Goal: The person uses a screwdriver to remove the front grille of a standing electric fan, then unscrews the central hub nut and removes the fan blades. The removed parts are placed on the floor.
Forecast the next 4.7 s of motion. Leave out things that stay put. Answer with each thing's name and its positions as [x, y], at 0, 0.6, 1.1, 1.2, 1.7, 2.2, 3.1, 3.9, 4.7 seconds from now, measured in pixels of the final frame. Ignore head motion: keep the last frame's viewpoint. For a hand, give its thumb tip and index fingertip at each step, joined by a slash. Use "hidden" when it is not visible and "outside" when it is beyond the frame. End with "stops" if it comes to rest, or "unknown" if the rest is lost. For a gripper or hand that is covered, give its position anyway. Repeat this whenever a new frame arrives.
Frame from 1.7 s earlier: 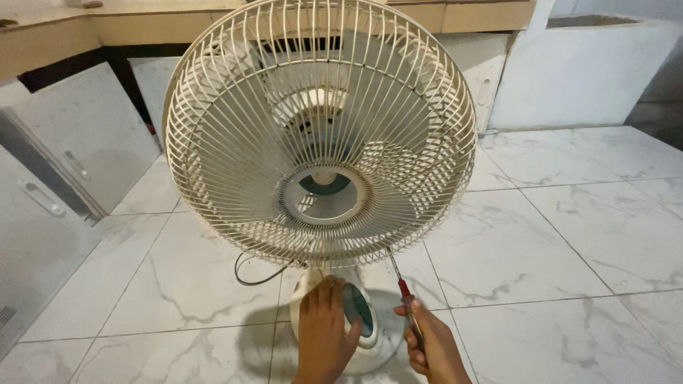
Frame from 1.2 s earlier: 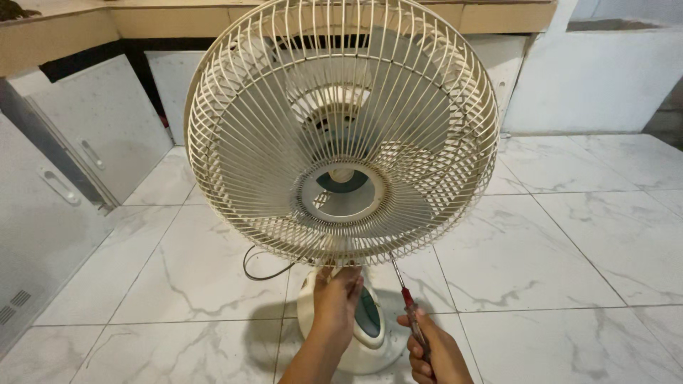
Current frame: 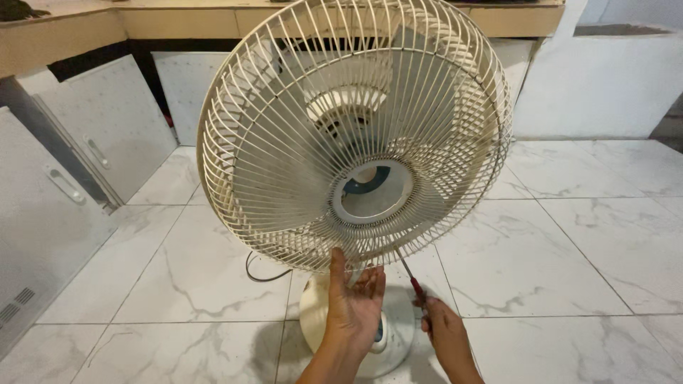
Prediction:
red-handled screwdriver: [416, 286] [404, 277] [398, 295] [391, 310] [321, 300] [329, 298] [299, 291] hidden [318, 296]
round wire front grille: [368, 171] [382, 173] [360, 179] [358, 176] [386, 175] [384, 169] [370, 179] [364, 178] hidden
cream standing electric fan: [350, 201] [355, 200] [347, 198] [347, 196] [366, 191] [369, 194] [361, 195] stops
left hand: [335, 255]/[353, 264] [328, 260]/[339, 267] [296, 248]/[238, 213] [298, 243]/[234, 209] [279, 238]/[247, 216] [289, 240]/[258, 221] [256, 237]/[246, 231] [262, 236]/[246, 237] [309, 256]/[301, 265]
right hand: [432, 298]/[413, 304] [415, 289]/[400, 294] [408, 312]/[400, 318] [397, 321]/[393, 326] [334, 315]/[324, 326] [335, 323]/[333, 312] [306, 326]/[311, 283] [213, 332]/[248, 286] [312, 324]/[322, 284]

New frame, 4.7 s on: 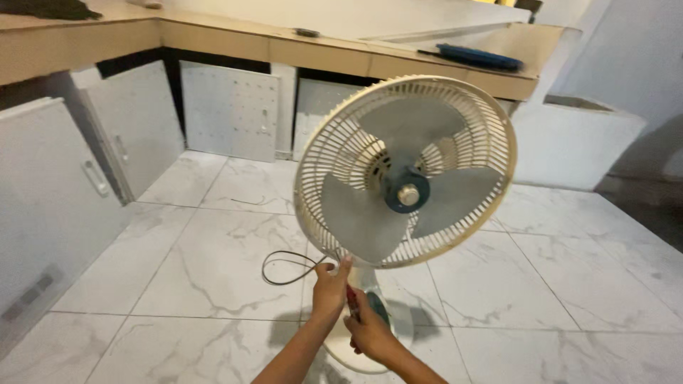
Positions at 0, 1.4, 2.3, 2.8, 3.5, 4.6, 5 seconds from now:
red-handled screwdriver: [351, 297] [476, 203] [545, 189] outside outside outside outside
left hand: [349, 261]/[334, 269] [438, 235]/[443, 182] [508, 233]/[532, 177] [671, 269]/outside outside outside outside
right hand: [346, 319]/[353, 287] [459, 219]/[472, 192] [524, 216]/[538, 179] outside outside outside outside

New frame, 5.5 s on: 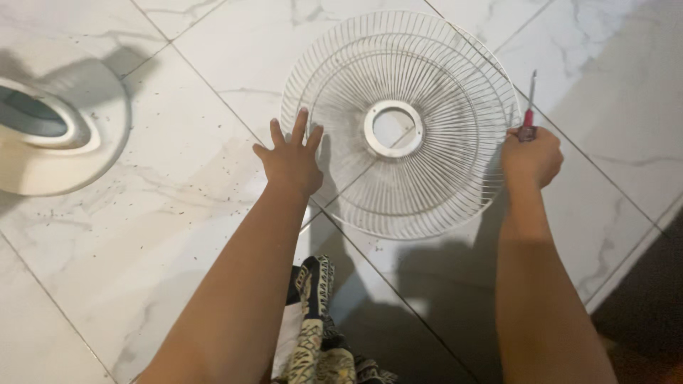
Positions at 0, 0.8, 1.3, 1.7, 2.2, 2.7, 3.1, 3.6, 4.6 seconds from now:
red-handled screwdriver: [528, 115] [321, 83] [243, 98] [215, 85] outside hidden hidden hidden hidden
round wire front grille: [394, 128] [33, 124] outside outside stops
left hand: [308, 172]/[318, 125] [186, 191]/[152, 156] [155, 142]/[144, 107] [208, 117]/[177, 56] [40, 21]/outside unknown
right hand: [510, 136]/[514, 135] [335, 114]/[330, 99] [270, 121]/[257, 87] [217, 121]/[224, 85] [83, 9]/outside unknown

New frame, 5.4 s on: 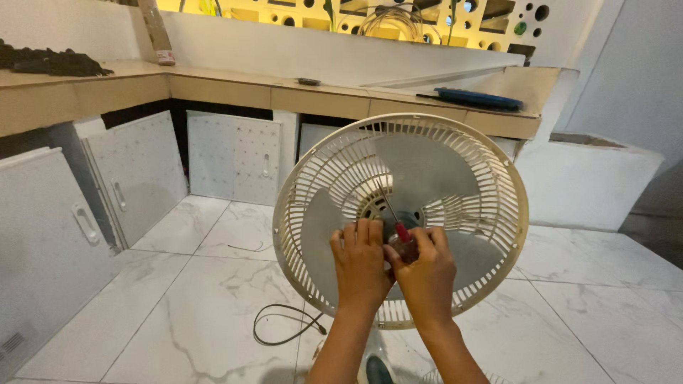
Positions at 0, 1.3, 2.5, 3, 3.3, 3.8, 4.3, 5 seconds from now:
red-handled screwdriver: [400, 229] [404, 236] [452, 232] [437, 241] [447, 238] [439, 243] [449, 256] [449, 256]
small cream hub nut: hidden [400, 241] [411, 239] [417, 243] [414, 243] [405, 244] stops
left hand: [391, 256]/[379, 224] [405, 261]/[385, 243] [407, 260]/[391, 239] [398, 254]/[395, 246] [397, 246]/[393, 249] [388, 243]/[385, 244] [384, 245]/[385, 249] [379, 244]/[383, 251]
right hand: [387, 248]/[406, 237] [391, 248]/[415, 244] [412, 234]/[416, 245] [408, 252]/[426, 239] [415, 242]/[421, 259] [426, 258]/[423, 251] [424, 262]/[417, 249] [426, 265]/[421, 246]

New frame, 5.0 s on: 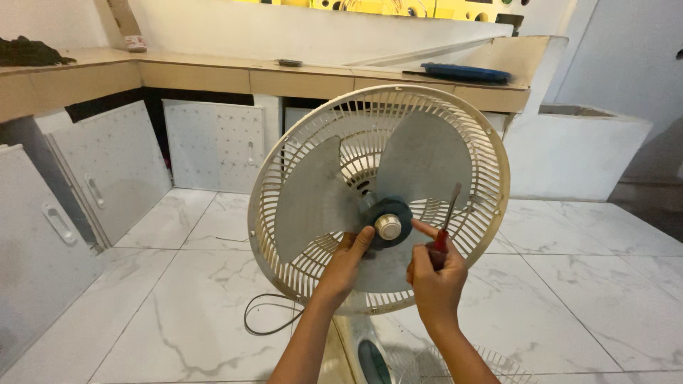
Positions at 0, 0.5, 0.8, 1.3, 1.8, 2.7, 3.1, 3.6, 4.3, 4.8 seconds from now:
red-handled screwdriver: [441, 238] [427, 237] [423, 238] [399, 228] [408, 233] [423, 228] [424, 237] [431, 235] [444, 235] [431, 234]
small cream hub nut: [388, 227] [385, 226] [384, 227] [382, 228] [387, 228] [393, 226] [391, 225] [391, 228] outside outside
left hand: [366, 228]/[372, 236] [364, 229]/[371, 239] [362, 228]/[369, 237] [360, 229]/[369, 234] [368, 224]/[356, 243] [382, 226]/[373, 235] [386, 237]/[378, 246] [376, 221]/[381, 215] [385, 222]/[381, 225] [391, 231]/[388, 224]
right hand: [417, 248]/[410, 229] [410, 248]/[398, 240] [405, 249]/[396, 238] [378, 240]/[391, 217] [380, 240]/[396, 230] [386, 239]/[400, 234] [403, 242]/[402, 217] [416, 239]/[403, 234] [417, 243]/[408, 233] [409, 243]/[406, 227]

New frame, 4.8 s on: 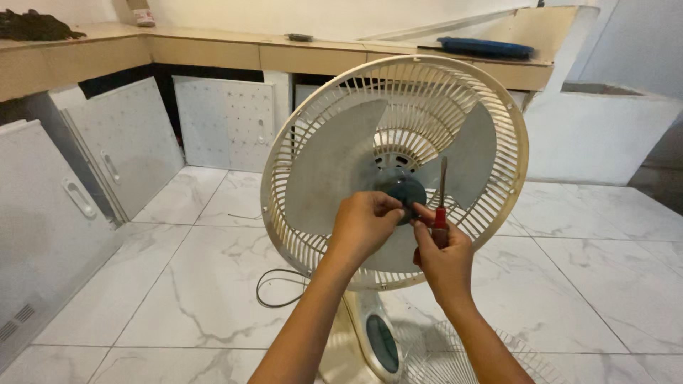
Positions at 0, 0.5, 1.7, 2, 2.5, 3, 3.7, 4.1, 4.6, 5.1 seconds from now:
red-handled screwdriver: [441, 214] [446, 218] [442, 341] outside outside outside outside outside outside outside
left hand: [400, 211]/[396, 205] [396, 215]/[393, 200] [412, 369]/[402, 304] outside outside outside outside outside outside outside
right hand: [417, 224]/[415, 207] [423, 226]/[421, 203] [415, 352]/[405, 315] outside outside outside outside outside outside outside

